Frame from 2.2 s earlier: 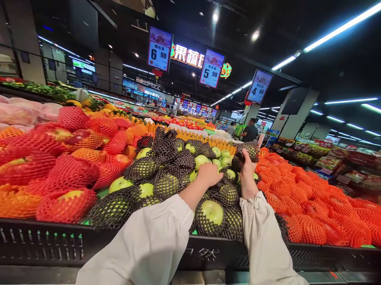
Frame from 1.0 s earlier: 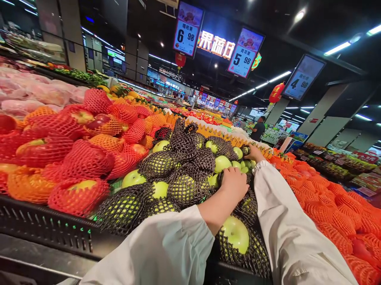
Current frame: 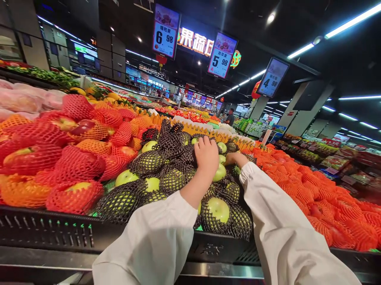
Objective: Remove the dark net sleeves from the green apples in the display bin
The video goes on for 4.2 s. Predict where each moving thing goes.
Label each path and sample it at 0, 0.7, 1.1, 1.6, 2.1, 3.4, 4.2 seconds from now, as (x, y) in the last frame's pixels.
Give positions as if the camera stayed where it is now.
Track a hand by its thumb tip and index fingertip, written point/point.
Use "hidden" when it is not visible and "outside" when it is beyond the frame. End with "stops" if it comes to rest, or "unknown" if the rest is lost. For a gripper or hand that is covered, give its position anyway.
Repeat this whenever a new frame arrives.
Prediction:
left hand: (212, 147)/(212, 146) (202, 146)/(192, 139) (201, 145)/(185, 135) (206, 141)/(193, 126) (216, 146)/(215, 143) (223, 158)/(222, 155) (224, 151)/(223, 157)

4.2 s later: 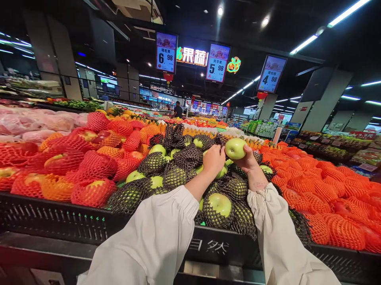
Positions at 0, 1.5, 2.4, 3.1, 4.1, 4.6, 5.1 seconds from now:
green apple: (236, 149) (227, 149) (229, 149) (234, 151) (239, 147) (235, 149) (239, 155)
dark net sleeve: (221, 142) (222, 146) (231, 145) (231, 150) (237, 146) (235, 146) (241, 152)
left hand: (223, 147)/(224, 153) (230, 159)/(221, 141) (231, 158)/(222, 142) (236, 160)/(229, 141) (231, 156)/(230, 144) (230, 153)/(237, 145) (243, 169)/(244, 146)
right hand: (240, 142)/(236, 141) (228, 150)/(230, 148) (239, 140)/(238, 142) (235, 145)/(232, 148) (244, 139)/(237, 143) (238, 142)/(227, 148) unknown

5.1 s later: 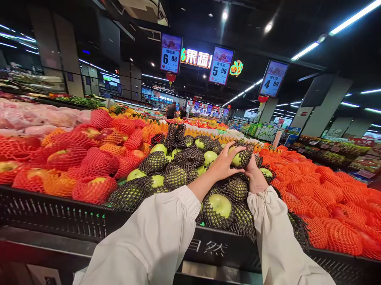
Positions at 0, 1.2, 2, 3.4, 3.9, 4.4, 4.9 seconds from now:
dark net sleeve: (242, 154) (241, 155) (234, 163) (236, 162) (239, 168) hidden hidden
bunch of dark net sleeves: (175, 135) (175, 135) (175, 135) (156, 116) (153, 139) (154, 137) (158, 122)
green apple: hidden hidden hidden (162, 151) (166, 147) (170, 143) (182, 124)
left hand: (243, 171)/(245, 149) (223, 150)/(221, 146) (224, 157)/(222, 164) (162, 130)/(157, 122) (172, 157)/(156, 144) (172, 148)/(154, 145) (179, 116)/(177, 119)

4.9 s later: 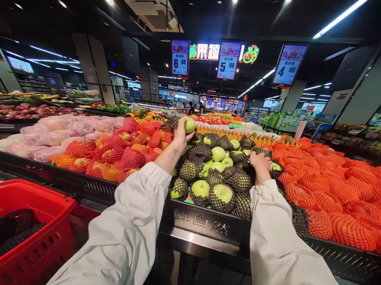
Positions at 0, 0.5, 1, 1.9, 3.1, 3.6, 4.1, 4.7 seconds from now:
bunch of dark net sleeves: (171, 125) (211, 142) (213, 143) (217, 144) stops
green apple: (189, 125) (224, 146) (224, 148) (225, 152) (223, 149) (224, 148) (228, 153) (226, 151)
dark net sleeve: hidden (261, 153) (243, 145) (243, 142) (240, 149) (238, 153) (238, 153) (235, 150)
left hand: (187, 118)/(186, 121) (229, 143)/(227, 142) unknown
right hand: (253, 152)/(262, 156) (244, 155)/(259, 152) (239, 151)/(236, 138) (250, 143)/(255, 146) (246, 148)/(243, 146) (234, 151)/(236, 151) (233, 150)/(233, 150) (231, 155)/(230, 150)

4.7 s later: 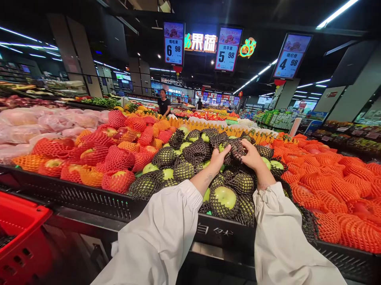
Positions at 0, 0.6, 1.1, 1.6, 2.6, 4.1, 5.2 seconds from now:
green apple: (228, 149) (236, 149) (236, 150) (235, 147) (240, 148) (234, 150) (229, 146)
dark net sleeve: (237, 148) (238, 149) (237, 150) (237, 147) (240, 147) (236, 149) (226, 140)
left hand: (232, 145)/(230, 146) (227, 143)/(223, 140) (230, 144)/(225, 137) (231, 144)/(227, 139) unknown
right hand: (233, 153)/(231, 148) (233, 152)/(237, 146) (231, 156)/(235, 148) (234, 153)/(237, 144) (231, 154)/(236, 142) (237, 151)/(238, 148) (233, 168)/(230, 143)

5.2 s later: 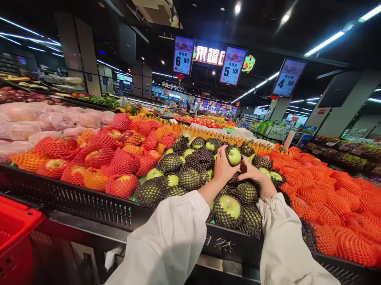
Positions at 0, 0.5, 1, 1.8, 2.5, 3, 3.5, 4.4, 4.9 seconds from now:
green apple: (233, 156) (232, 147) (209, 109) hidden hidden hidden hidden hidden hidden
dark net sleeve: (231, 150) (227, 142) (213, 105) hidden hidden hidden hidden hidden hidden
left hand: (238, 164)/(228, 146) (242, 154)/(222, 134) (218, 116)/(203, 107) (227, 144)/(219, 134) (232, 147)/(222, 139) (230, 133)/(219, 121) (169, 151)/(166, 150) (179, 138)/(178, 139) (195, 155)/(188, 149)
right hand: (237, 178)/(233, 153) (231, 181)/(228, 178) (228, 182)/(225, 178) (227, 182)/(225, 179) (227, 181)/(223, 179) (228, 179)/(224, 176) (228, 176)/(223, 172) stops

